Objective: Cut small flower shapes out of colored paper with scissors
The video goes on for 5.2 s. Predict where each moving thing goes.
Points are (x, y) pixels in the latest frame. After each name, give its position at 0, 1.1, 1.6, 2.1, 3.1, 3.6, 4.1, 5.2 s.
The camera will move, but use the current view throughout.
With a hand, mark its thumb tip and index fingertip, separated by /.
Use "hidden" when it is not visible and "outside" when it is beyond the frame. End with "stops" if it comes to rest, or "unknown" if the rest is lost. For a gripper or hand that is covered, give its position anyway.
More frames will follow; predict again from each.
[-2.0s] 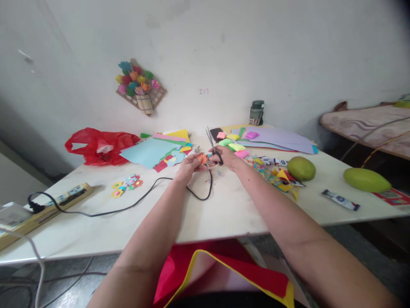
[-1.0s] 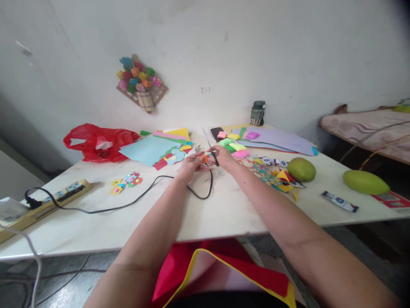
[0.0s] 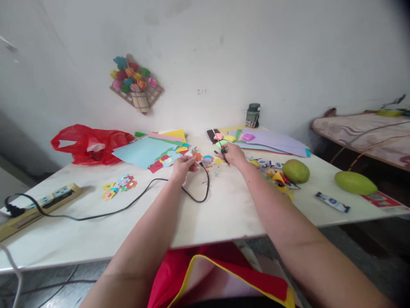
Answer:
black-handled scissors: hidden (233, 147) (237, 151) (237, 153) (243, 156) stops
small orange paper flower: (197, 157) (200, 156) (199, 156) (201, 157) (205, 161) (207, 157) (205, 158) (203, 160)
left hand: (199, 156)/(195, 161) (201, 157)/(198, 157) (199, 155)/(196, 154) (200, 159)/(196, 153) (201, 161)/(200, 155) (192, 161)/(194, 162) (201, 156)/(199, 161) (204, 158)/(198, 165)

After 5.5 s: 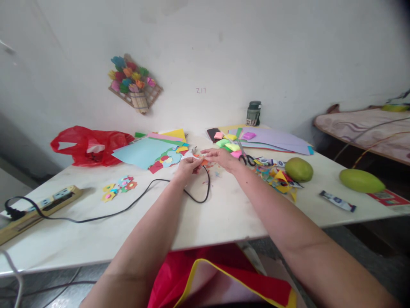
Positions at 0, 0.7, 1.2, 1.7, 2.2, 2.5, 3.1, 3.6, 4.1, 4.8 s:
small orange paper flower: (204, 160) (201, 157) (197, 155) (191, 153) (191, 170) (193, 169) stops
small lavender paper circle: (208, 159) (208, 159) (208, 159) (208, 159) (208, 159) (208, 159) (208, 159) (209, 154) (197, 159) (200, 159)
left hand: (204, 159)/(199, 166) (199, 155)/(195, 161) (196, 155)/(193, 157) (191, 156)/(187, 156) (191, 173)/(189, 171) (192, 171)/(189, 167) (186, 159)/(185, 159) (194, 156)/(192, 159) (197, 158)/(195, 161) (202, 159)/(198, 162)
right hand: (205, 159)/(203, 160) (219, 147)/(217, 151) (220, 150)/(221, 152) (220, 152)/(219, 154) (223, 152)/(221, 152) (216, 158)/(214, 157) (213, 160)/(211, 163) (214, 153)/(212, 154) (201, 160)/(197, 158) (214, 152)/(214, 156)

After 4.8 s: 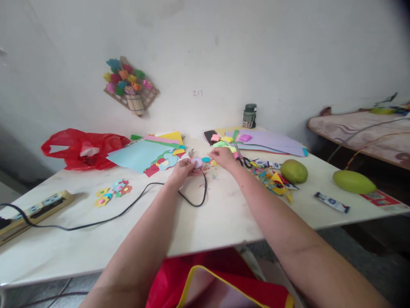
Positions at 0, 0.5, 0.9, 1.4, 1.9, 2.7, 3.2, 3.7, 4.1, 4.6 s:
black-handled scissors: (241, 157) (239, 156) (240, 156) (231, 146) (210, 158) (206, 165) stops
small lavender paper circle: (197, 162) (197, 161) (195, 160) (191, 160) stops
left hand: (199, 162)/(195, 164) (199, 162)/(194, 164) (197, 161)/(194, 163) (195, 159)/(192, 160) (192, 159)/(190, 159) stops
right hand: (211, 155)/(211, 158) (242, 165)/(242, 161) (242, 160)/(243, 157) (225, 145)/(226, 142) (207, 162)/(213, 164) (201, 169)/(209, 172) (201, 168)/(208, 172) stops

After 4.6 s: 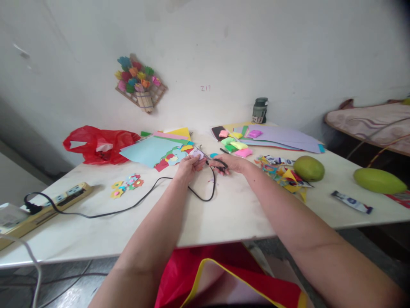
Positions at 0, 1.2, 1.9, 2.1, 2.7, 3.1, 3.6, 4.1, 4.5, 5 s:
right hand: (208, 163)/(214, 169) (208, 163)/(215, 169) (208, 163)/(215, 168) (208, 163)/(215, 169) (209, 163)/(216, 169) (211, 164)/(216, 170) (211, 163)/(216, 169) (211, 162)/(215, 168) (211, 164)/(215, 169) (211, 173)/(212, 167)

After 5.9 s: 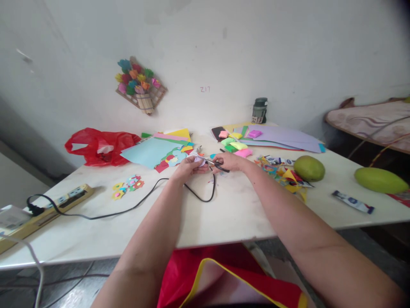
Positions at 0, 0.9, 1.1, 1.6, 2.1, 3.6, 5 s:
right hand: (212, 173)/(213, 167) (212, 168)/(213, 169) (212, 168)/(213, 169) (213, 167)/(213, 168) stops

